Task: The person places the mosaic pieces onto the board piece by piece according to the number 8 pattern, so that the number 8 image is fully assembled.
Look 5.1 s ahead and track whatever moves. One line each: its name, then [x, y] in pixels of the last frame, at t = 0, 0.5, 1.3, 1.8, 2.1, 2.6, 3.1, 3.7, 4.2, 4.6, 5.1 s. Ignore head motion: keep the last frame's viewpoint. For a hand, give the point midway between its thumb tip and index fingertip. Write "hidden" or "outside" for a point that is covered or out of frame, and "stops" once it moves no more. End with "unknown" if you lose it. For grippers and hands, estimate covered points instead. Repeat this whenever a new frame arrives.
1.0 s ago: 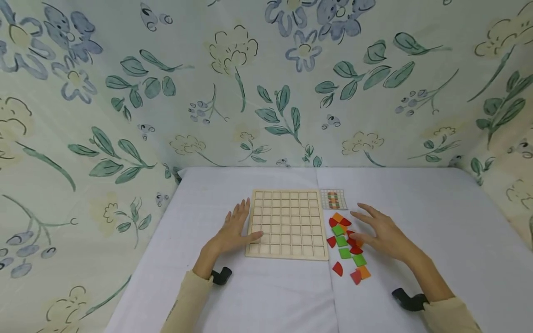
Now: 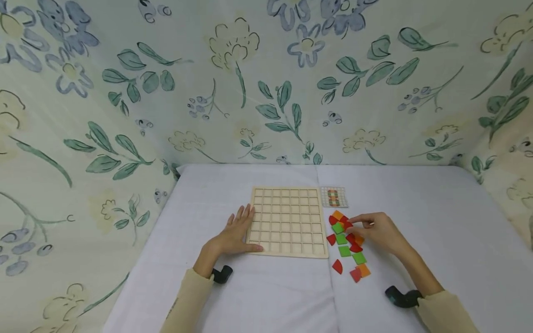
red quarter-circle mosaic piece: [348, 225] [315, 206] [295, 199] stops
right hand: [353, 228] [320, 209] [299, 200] [299, 201] [299, 201] [298, 201] [325, 200] [363, 233] [365, 241] [365, 239] [369, 239]

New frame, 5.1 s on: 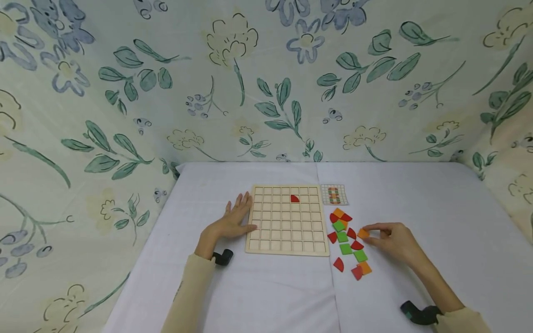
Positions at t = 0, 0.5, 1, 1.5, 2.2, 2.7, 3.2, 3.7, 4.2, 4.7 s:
orange square mosaic piece: [363, 234] [363, 233] [364, 232] [352, 224] [307, 200] [289, 197] stops
right hand: [370, 237] [371, 236] [373, 237] [360, 226] [313, 202] [295, 197] [292, 198] [290, 198] [308, 200] [350, 214]

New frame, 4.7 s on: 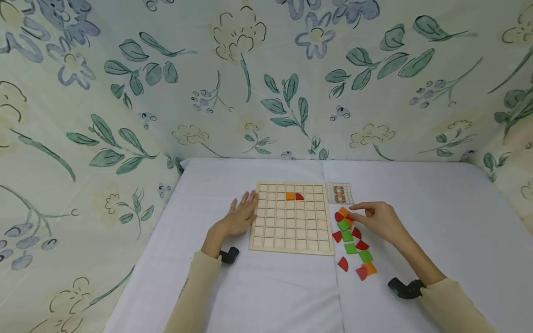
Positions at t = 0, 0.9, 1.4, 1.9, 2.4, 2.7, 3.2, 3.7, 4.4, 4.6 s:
red quarter-circle mosaic piece: hidden [352, 217] [352, 217] [354, 218] [357, 219] [358, 220] [360, 221] [344, 211] [293, 196] [287, 195]
right hand: [356, 214] [359, 218] [359, 218] [362, 221] [363, 222] [362, 222] [366, 222] [351, 212] [298, 198] [292, 197]

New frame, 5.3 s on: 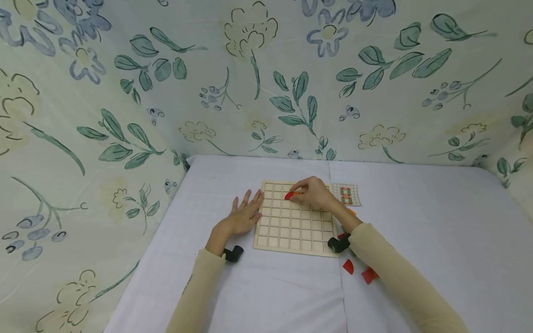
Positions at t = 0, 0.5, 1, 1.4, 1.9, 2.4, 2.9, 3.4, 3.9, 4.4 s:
green square mosaic piece: [349, 227] [349, 227] [349, 227] [349, 227] [349, 227] [349, 227] [349, 227] [351, 227] [347, 221] [333, 214]
right hand: [294, 197] [292, 197] [292, 197] [312, 198] [357, 218] [358, 227] [357, 228] [359, 228] [354, 223] [340, 216]

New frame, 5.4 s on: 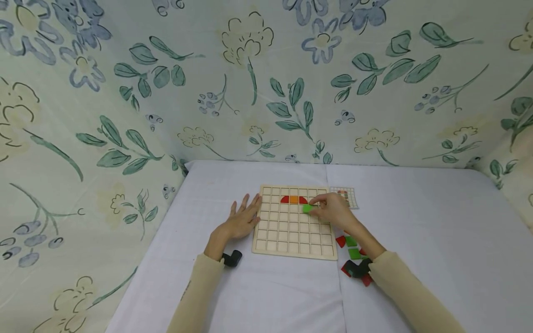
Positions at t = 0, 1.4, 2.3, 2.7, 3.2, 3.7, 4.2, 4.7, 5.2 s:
right hand: [312, 209] [338, 213] [364, 238] [365, 239] [368, 236] [366, 236] [370, 239] [369, 238] [360, 233]

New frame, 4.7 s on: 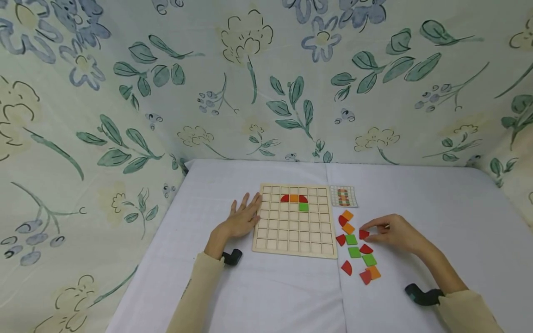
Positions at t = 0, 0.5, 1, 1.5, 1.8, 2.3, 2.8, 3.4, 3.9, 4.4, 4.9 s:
red quarter-circle mosaic piece: [363, 234] [355, 229] [326, 219] [310, 218] [309, 217] [304, 215] stops
right hand: [368, 236] [359, 231] [330, 222] [314, 218] [313, 218] [308, 215] [315, 212] [357, 222] [356, 229] [357, 229] [361, 230]

